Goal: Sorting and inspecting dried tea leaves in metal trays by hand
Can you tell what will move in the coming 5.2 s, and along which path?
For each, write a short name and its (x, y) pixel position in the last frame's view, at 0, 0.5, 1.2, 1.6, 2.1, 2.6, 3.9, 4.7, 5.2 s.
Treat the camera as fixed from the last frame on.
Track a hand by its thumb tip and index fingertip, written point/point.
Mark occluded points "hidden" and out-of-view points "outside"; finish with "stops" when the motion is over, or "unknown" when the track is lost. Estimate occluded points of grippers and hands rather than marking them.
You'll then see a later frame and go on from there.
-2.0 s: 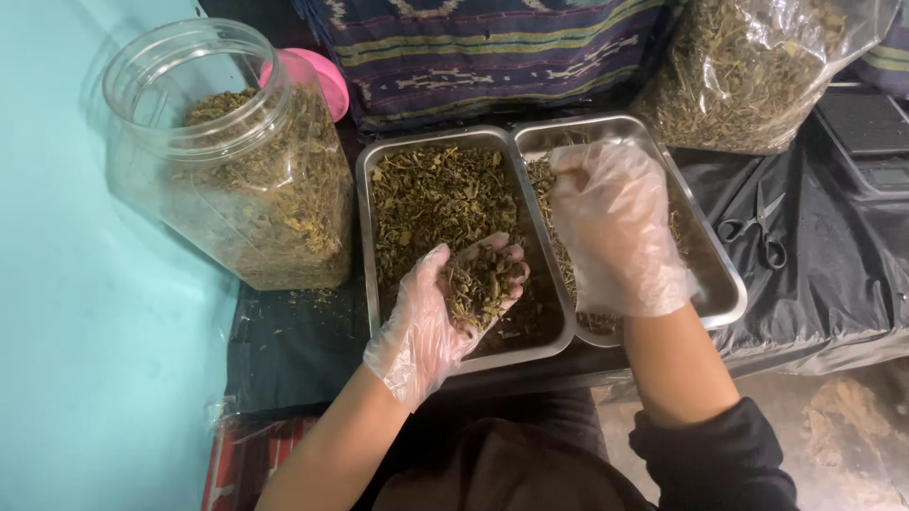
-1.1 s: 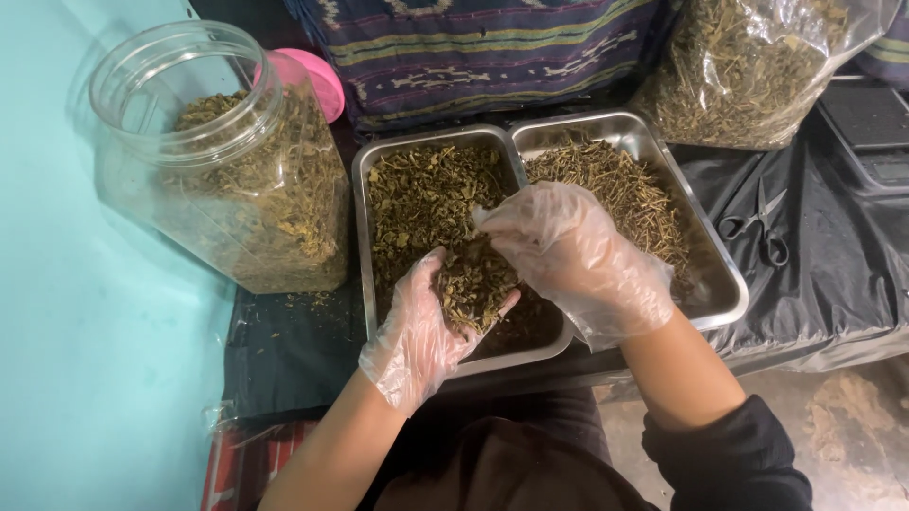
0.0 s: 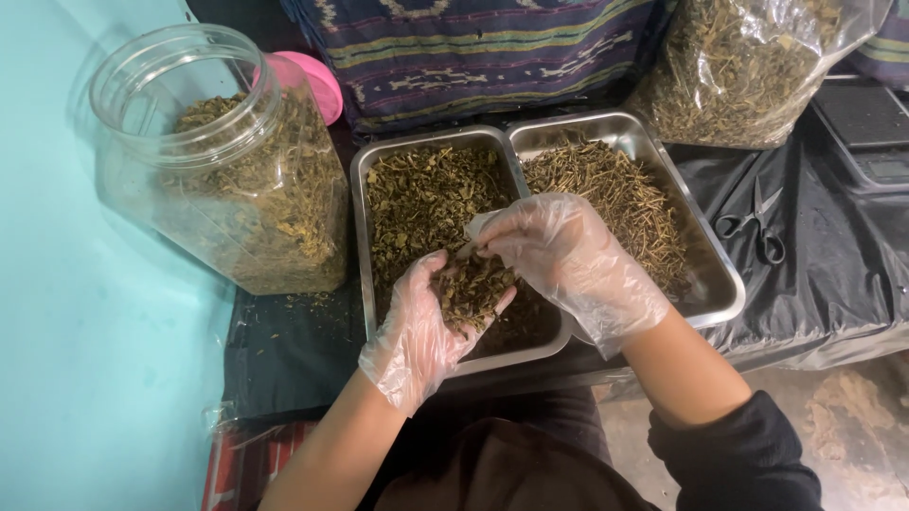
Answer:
right hand: (484, 239)/(474, 240) (476, 267)/(462, 258) (491, 255)/(464, 254) (559, 200)/(545, 171) (480, 256)/(462, 259) (498, 236)/(486, 202) (562, 192)/(565, 199) (486, 243)/(465, 246) (559, 211)/(532, 206)

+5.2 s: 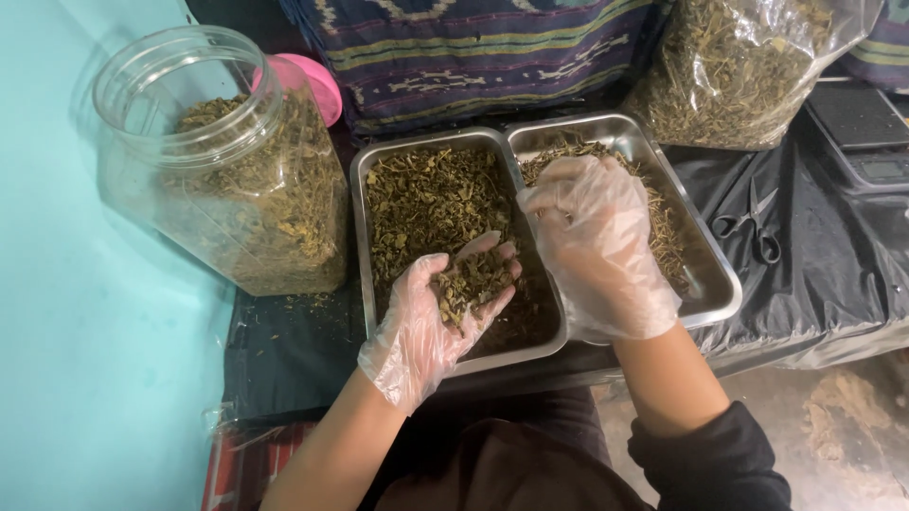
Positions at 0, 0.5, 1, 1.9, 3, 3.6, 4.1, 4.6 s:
left hand: (448, 255)/(487, 241) (450, 260)/(477, 263) (449, 251)/(473, 255) (454, 258)/(481, 262) (451, 259)/(468, 267) (457, 235)/(488, 245) (456, 258)/(473, 267) (451, 259)/(463, 269)
right hand: (556, 213)/(528, 208) (514, 256)/(494, 245) (488, 273)/(468, 263) (525, 252)/(491, 232) (500, 274)/(480, 269) (562, 198)/(554, 187) (494, 261)/(474, 253) (492, 271)/(484, 274)

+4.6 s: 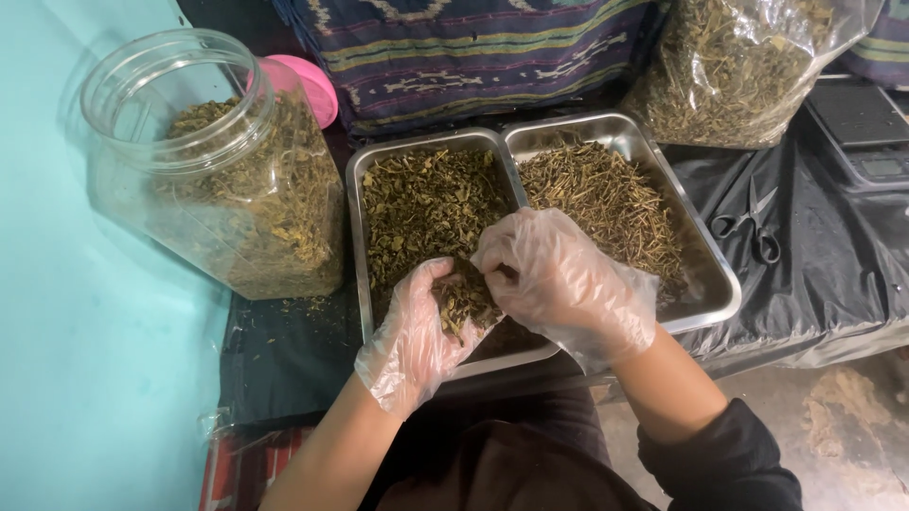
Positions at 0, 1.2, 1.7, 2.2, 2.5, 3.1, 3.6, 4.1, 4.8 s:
left hand: (448, 261)/(461, 271) (452, 255)/(475, 260) (458, 268)/(493, 262) (471, 254)/(488, 259) (459, 246)/(476, 246) (455, 269)/(467, 274) (444, 260)/(453, 271) (444, 266)/(452, 278) (450, 249)/(463, 258)
right hand: (490, 273)/(483, 276) (498, 273)/(487, 271) (522, 224)/(514, 226) (511, 234)/(488, 239) (501, 266)/(469, 265) (489, 279)/(478, 277) (486, 292)/(480, 286) (491, 284)/(484, 275) (499, 277)/(503, 279)

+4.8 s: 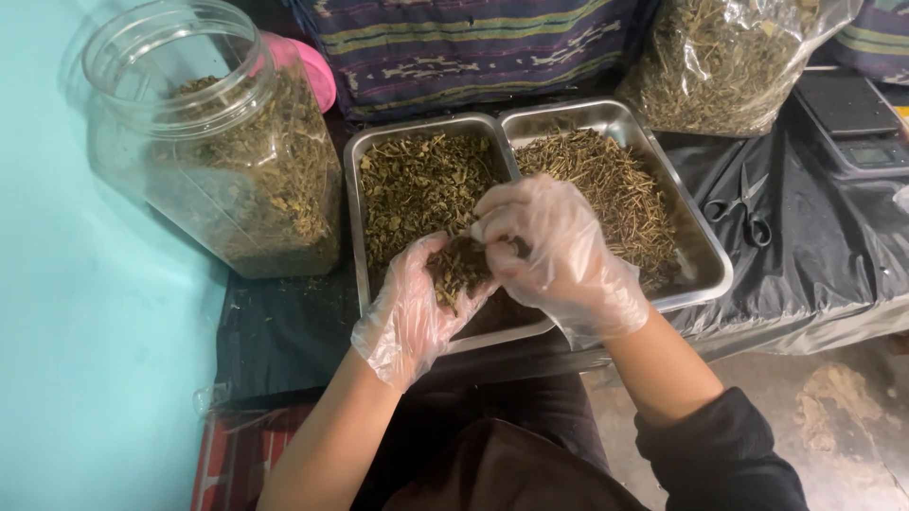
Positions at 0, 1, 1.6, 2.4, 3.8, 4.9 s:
handful of dried tea leaves: (457, 270) (459, 261) (450, 262) (439, 264) (456, 268) (404, 214)
left hand: (446, 223)/(459, 235) (445, 215)/(466, 225) (443, 226)/(473, 217) (437, 224)/(464, 230) (442, 226)/(463, 236) (403, 168)/(415, 184)
right hand: (494, 248)/(498, 249) (516, 219)/(512, 202) (527, 216)/(507, 218) (447, 280)/(433, 266) (468, 258)/(467, 266) (495, 244)/(510, 242)

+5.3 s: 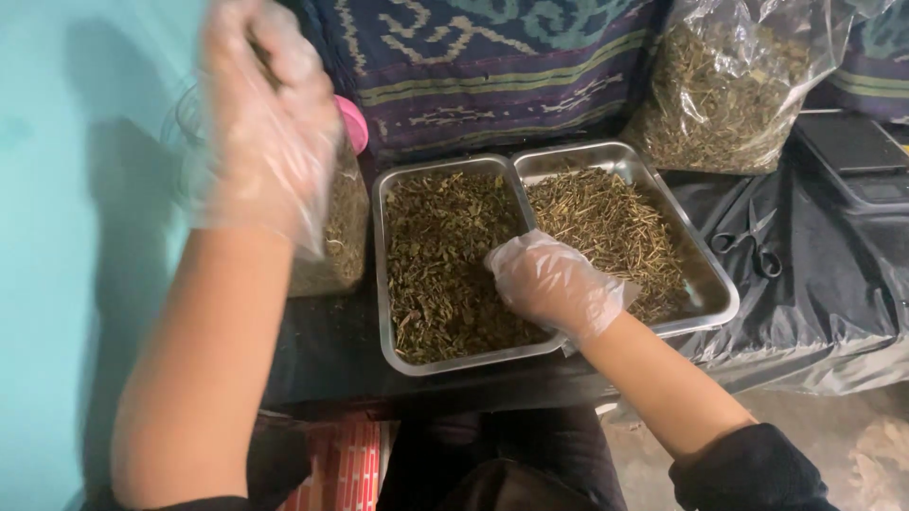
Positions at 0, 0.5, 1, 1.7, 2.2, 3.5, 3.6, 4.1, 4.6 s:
handful of dried tea leaves: hidden hidden hidden hidden hidden (482, 198) (479, 187) (445, 195) (441, 196)
left hand: outside/(272, 49) (283, 69)/(291, 86) (154, 132)/(213, 102) (483, 202)/(481, 202) (458, 202)/(458, 205) (446, 158)/(470, 162) (441, 157)/(473, 171) (432, 156)/(462, 166) (431, 160)/(457, 168)
right hand: (516, 274)/(519, 279) (527, 267)/(530, 275) (524, 272)/(529, 279) (529, 273)/(522, 279) (488, 223)/(483, 225) (493, 210)/(463, 185) (479, 202)/(455, 172) (469, 232)/(473, 212) (489, 224)/(474, 214)

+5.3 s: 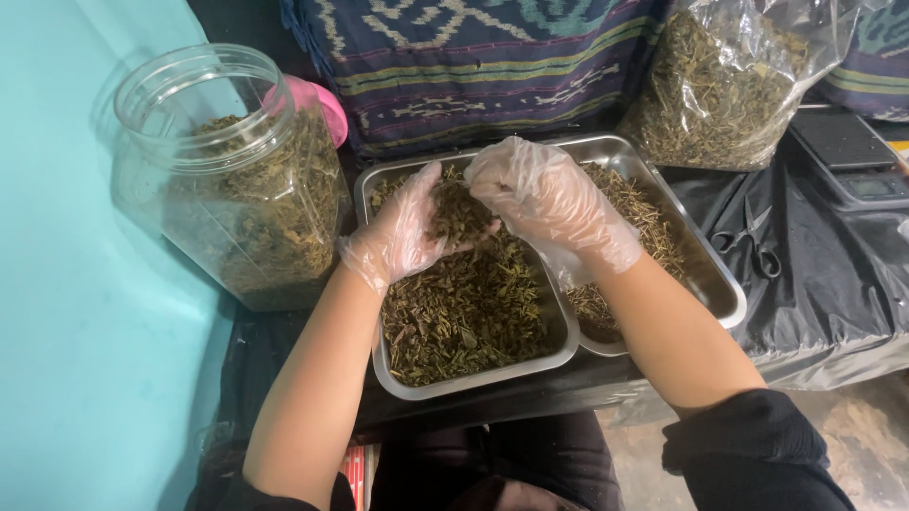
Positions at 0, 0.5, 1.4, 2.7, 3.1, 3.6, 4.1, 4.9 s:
left hand: (442, 152)/(482, 177) (432, 157)/(476, 175) (443, 158)/(485, 180) (464, 163)/(488, 183) (460, 150)/(493, 176) (452, 176)/(477, 183) (457, 187)/(475, 181) (440, 154)/(471, 175)
right hand: (487, 186)/(469, 186) (493, 214)/(474, 210) (522, 178)/(487, 174) (559, 186)/(569, 194) (477, 216)/(465, 216) (514, 152)/(512, 173) (514, 164)/(502, 184) (475, 201)/(480, 210)

